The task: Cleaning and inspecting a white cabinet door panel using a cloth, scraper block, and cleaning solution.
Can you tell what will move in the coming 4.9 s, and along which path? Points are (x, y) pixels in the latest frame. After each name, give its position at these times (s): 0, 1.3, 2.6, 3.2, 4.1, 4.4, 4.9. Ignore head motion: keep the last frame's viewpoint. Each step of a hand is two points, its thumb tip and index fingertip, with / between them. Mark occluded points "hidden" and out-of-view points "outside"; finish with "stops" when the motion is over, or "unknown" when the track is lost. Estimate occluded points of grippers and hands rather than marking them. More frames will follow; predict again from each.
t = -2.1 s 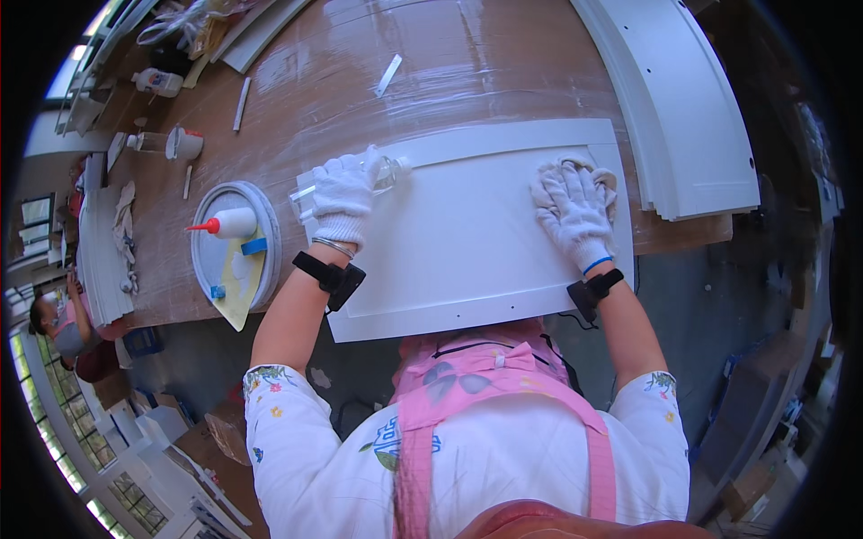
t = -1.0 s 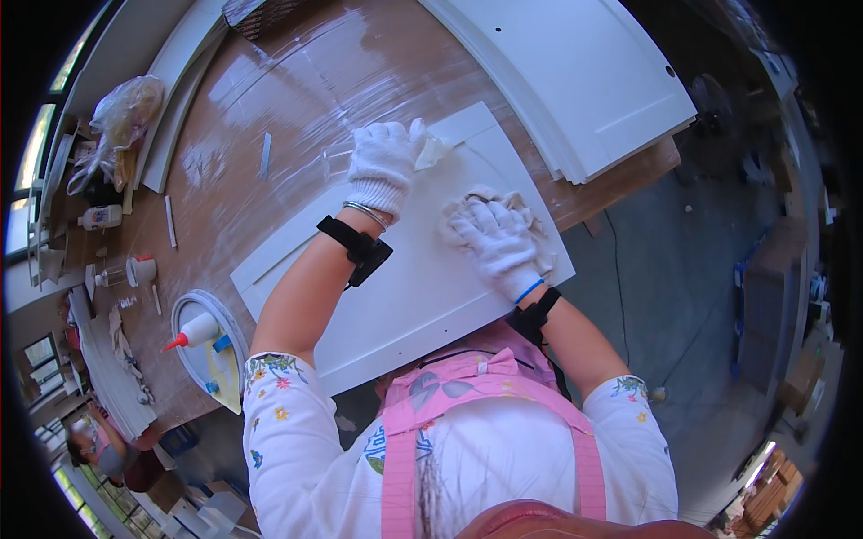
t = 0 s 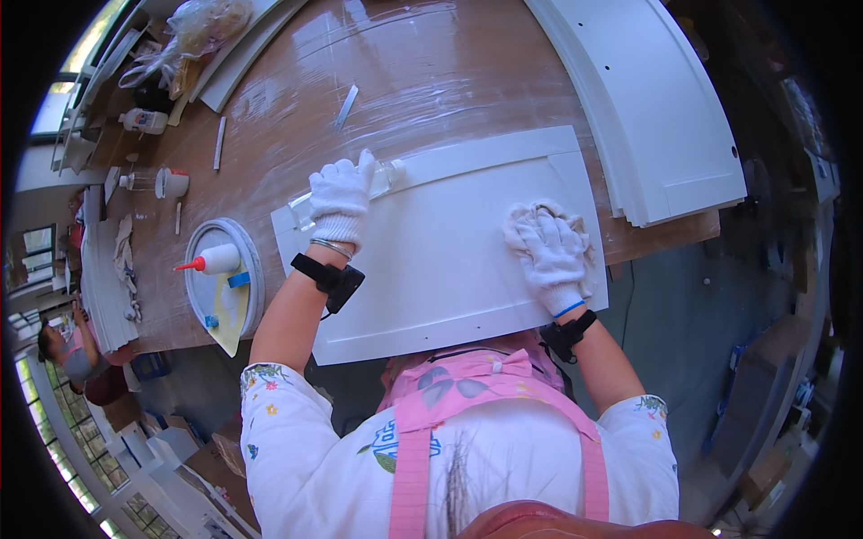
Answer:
off-white cleaning cloth: (545, 233) (548, 230) (536, 224) (408, 194) (471, 162) (459, 171) (487, 161)
clear plastic bottle with white cap: (348, 193) (264, 243) (267, 143) stops
left hand: (352, 179)/(362, 152) (272, 252)/(250, 227) (313, 272)/(272, 255) (329, 294)/(300, 274) stops
right hand: (523, 251)/(522, 223) (531, 246)/(529, 219) (530, 236)/(525, 213) (383, 198)/(385, 189) (464, 175)/(455, 170) (454, 181)/(447, 177) (484, 175)/(476, 172)

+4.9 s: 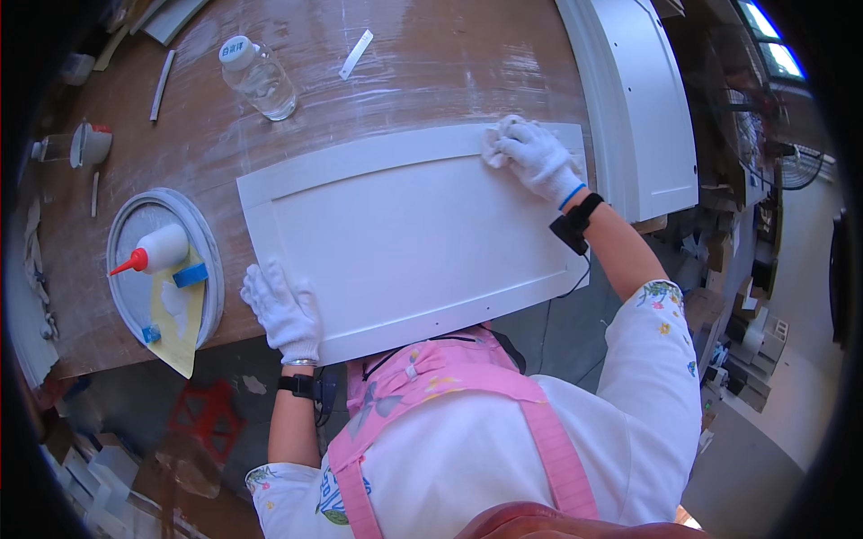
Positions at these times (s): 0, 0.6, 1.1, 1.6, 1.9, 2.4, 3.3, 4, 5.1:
off-white cleaning cloth: (507, 144) (578, 150) (570, 140) hidden hidden hidden hidden hidden (338, 143)
left hand: (302, 283)/(270, 260) (296, 281)/(268, 256) (295, 285)/(268, 261) (327, 257)/(292, 234) (315, 264)/(280, 244) (318, 260)/(282, 239) (316, 262)/(283, 240) (305, 279)/(269, 258) (311, 281)/(278, 257)
right hand: (500, 157)/(495, 154) (572, 125)/(570, 121) (569, 119)/(574, 122) (645, 146)/(642, 140) (585, 116)/(577, 111) (582, 111)/(573, 107) (565, 115)/(563, 101) (548, 109)/(546, 100) (341, 147)/(346, 138)

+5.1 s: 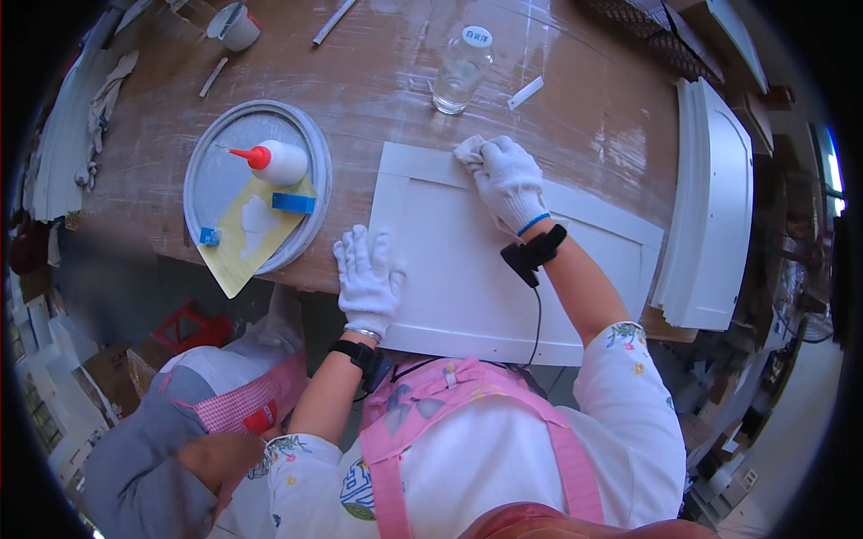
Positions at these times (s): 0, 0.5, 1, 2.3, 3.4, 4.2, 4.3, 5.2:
off-white cleaning cloth: (479, 159) (413, 145) (448, 149) (442, 149) (439, 168) (481, 177) (499, 183) (581, 227)
right hand: (480, 163)/(487, 159) (409, 151)/(415, 143) (440, 150)/(447, 146) (431, 153)/(436, 147) (416, 183)/(410, 171) (456, 192)/(449, 183) (464, 202)/(457, 190) (543, 222)/(544, 216)

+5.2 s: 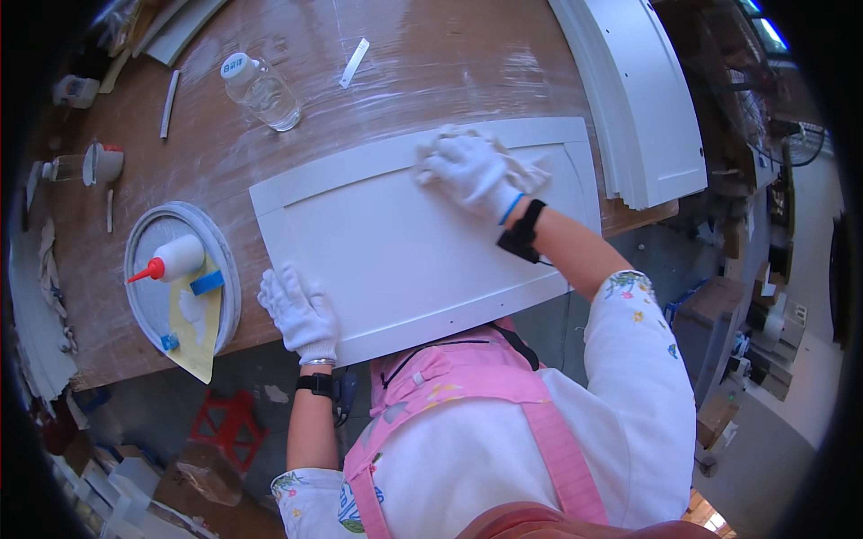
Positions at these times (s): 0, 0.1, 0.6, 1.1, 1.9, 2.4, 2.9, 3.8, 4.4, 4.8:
off-white cleaning cloth: (480, 158) (423, 168) (434, 157) (475, 146) (507, 136) (440, 139) (354, 152) (321, 188) (362, 273) (364, 280)
left hand: (313, 288)/(284, 265) (312, 289)/(284, 264) (314, 287)/(285, 264) (314, 288)/(285, 266) (316, 288)/(286, 265) (315, 287)/(285, 265) (326, 285)/(287, 267) (300, 294)/(263, 282) (300, 293)/(269, 279) (261, 293)/(251, 268)
right hand: (438, 173)/(435, 167) (372, 191)/(367, 182) (419, 162)/(421, 154) (473, 152)/(471, 145) (492, 138)/(492, 129) (427, 146)/(423, 139) (327, 168)/(331, 156) (287, 223)/(283, 203) (308, 309)/(302, 297) (308, 315)/(302, 302)

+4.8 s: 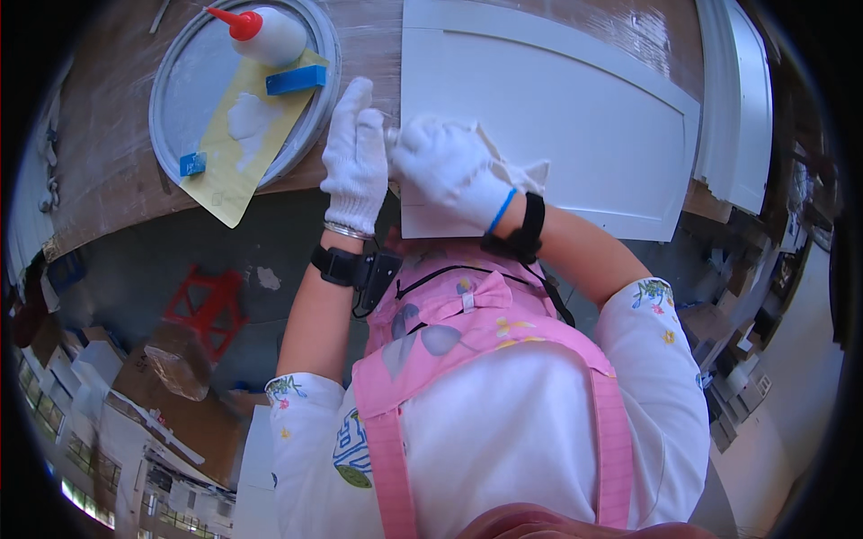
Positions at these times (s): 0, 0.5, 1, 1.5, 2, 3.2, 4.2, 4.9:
off-white cleaning cloth: (465, 155) (531, 210) (568, 200) (648, 209) (642, 202) (650, 85) stops
thin metal scraper blade: outside outside outside outside outside outside (635, 27) (664, 224)
left hand: (367, 117)/(358, 87) (431, 134)/(424, 84) (425, 136)/(423, 85) (400, 126)/(404, 78) (381, 121)/(375, 76) (420, 132)/(412, 84) (396, 133)/(394, 89) (594, 108)/(603, 71)
right hand: (408, 166)/(403, 149) (512, 224)/(513, 216) (564, 205)/(567, 200) (656, 217)/(658, 213) (653, 213)/(655, 209) outside (628, 50)/(622, 43) (650, 229)/(660, 221)

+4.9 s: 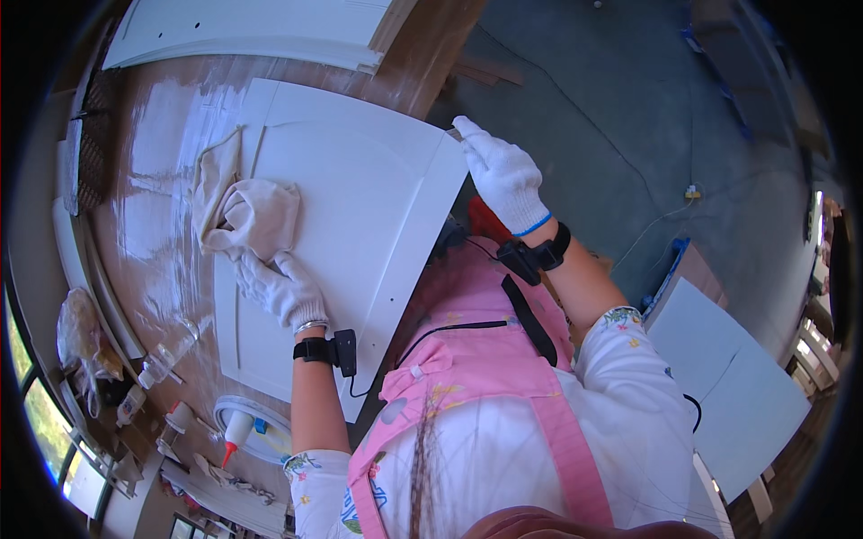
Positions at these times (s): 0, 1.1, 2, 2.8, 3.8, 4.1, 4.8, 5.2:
thin metal scraper blade: (454, 135) (450, 142) (453, 137) (445, 143) (405, 247) (418, 232) (446, 201) (459, 168)
right hand: (466, 151)/(460, 123) (465, 152)/(457, 125) (467, 150)/(464, 120) (470, 170)/(452, 138) (430, 252)/(414, 239) (491, 91)/(480, 97) (462, 208)/(462, 200) (472, 180)/(475, 174)

